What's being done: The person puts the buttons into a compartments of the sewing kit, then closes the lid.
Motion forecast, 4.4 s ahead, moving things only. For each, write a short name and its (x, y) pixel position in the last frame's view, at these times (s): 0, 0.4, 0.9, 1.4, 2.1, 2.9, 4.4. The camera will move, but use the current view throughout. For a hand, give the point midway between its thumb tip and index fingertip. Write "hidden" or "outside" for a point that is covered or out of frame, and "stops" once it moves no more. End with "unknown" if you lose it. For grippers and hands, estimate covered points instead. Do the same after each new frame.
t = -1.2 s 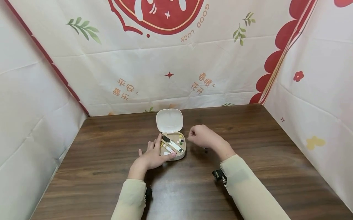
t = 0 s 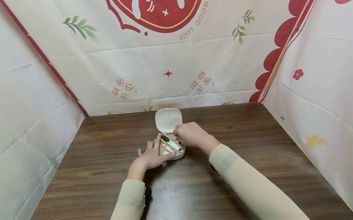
red button: hidden hidden (212, 143) hidden hidden (213, 142) (177, 136)
right hand: (183, 138) (186, 141) (200, 131) (217, 140) (218, 143) (219, 142) (184, 138)

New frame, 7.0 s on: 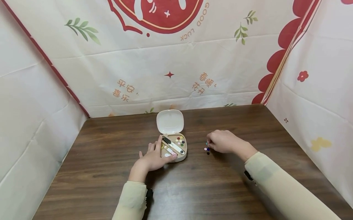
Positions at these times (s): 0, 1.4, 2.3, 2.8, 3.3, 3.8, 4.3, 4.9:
right hand: (215, 145) (193, 138) (181, 136) (181, 139) (181, 139) (181, 139) (186, 134) (209, 147)

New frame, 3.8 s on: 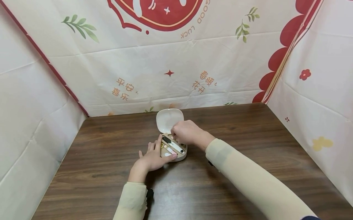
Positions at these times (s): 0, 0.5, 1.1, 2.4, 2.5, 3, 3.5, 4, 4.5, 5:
right hand: (181, 138) (186, 134) (209, 146) (208, 150) (206, 148) (199, 141) (199, 142) (197, 141) (199, 142) (183, 137)

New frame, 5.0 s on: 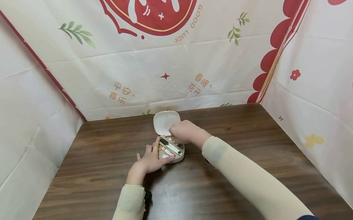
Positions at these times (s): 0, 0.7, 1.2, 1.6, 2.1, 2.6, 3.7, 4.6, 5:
right hand: (180, 138) (180, 139) (180, 138) (183, 137) (183, 137) (180, 138) (196, 135) (209, 149) (208, 148)

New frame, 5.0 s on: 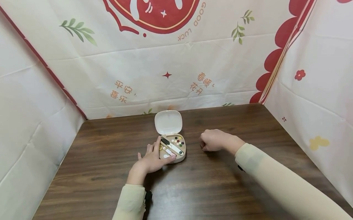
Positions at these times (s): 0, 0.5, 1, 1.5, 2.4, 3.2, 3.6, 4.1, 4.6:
right hand: (210, 149) (203, 144) (184, 139) (181, 139) (181, 139) (192, 137) (210, 147) (213, 149) (213, 149)

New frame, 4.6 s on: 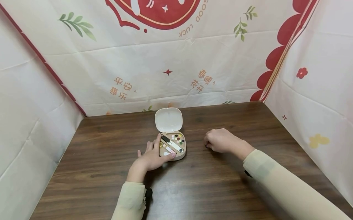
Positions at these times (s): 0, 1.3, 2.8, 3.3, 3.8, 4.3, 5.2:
right hand: (213, 147) (213, 147) (181, 135) (175, 135) (177, 136) (191, 130) (212, 142)

